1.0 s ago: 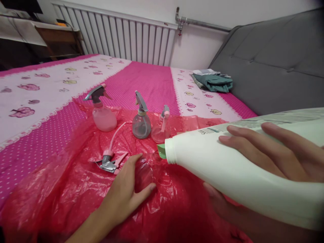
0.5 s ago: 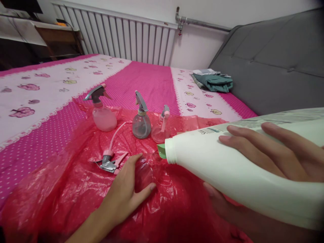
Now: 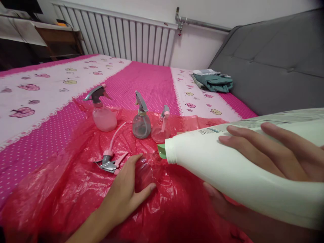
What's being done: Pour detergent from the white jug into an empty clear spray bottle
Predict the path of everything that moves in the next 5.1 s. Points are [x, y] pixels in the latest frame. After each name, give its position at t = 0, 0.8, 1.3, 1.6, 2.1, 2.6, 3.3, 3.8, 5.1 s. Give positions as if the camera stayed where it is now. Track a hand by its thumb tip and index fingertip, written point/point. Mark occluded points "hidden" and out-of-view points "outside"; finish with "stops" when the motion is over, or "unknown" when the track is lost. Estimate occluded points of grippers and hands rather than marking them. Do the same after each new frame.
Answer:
right hand: [221, 166]/[223, 139] [228, 153]/[231, 121] [221, 170]/[225, 139] [234, 159]/[234, 125] [223, 172]/[225, 139] [222, 170]/[224, 139] [218, 168]/[224, 139] [216, 173]/[223, 139] [217, 179]/[222, 143]

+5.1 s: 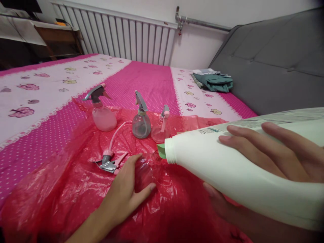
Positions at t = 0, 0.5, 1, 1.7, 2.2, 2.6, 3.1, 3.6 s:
right hand: [217, 179]/[222, 143] [231, 157]/[235, 124] [218, 170]/[222, 138] [223, 171]/[224, 138] [219, 170]/[223, 139] [234, 155]/[240, 122] [217, 174]/[222, 140] [222, 169]/[225, 138]

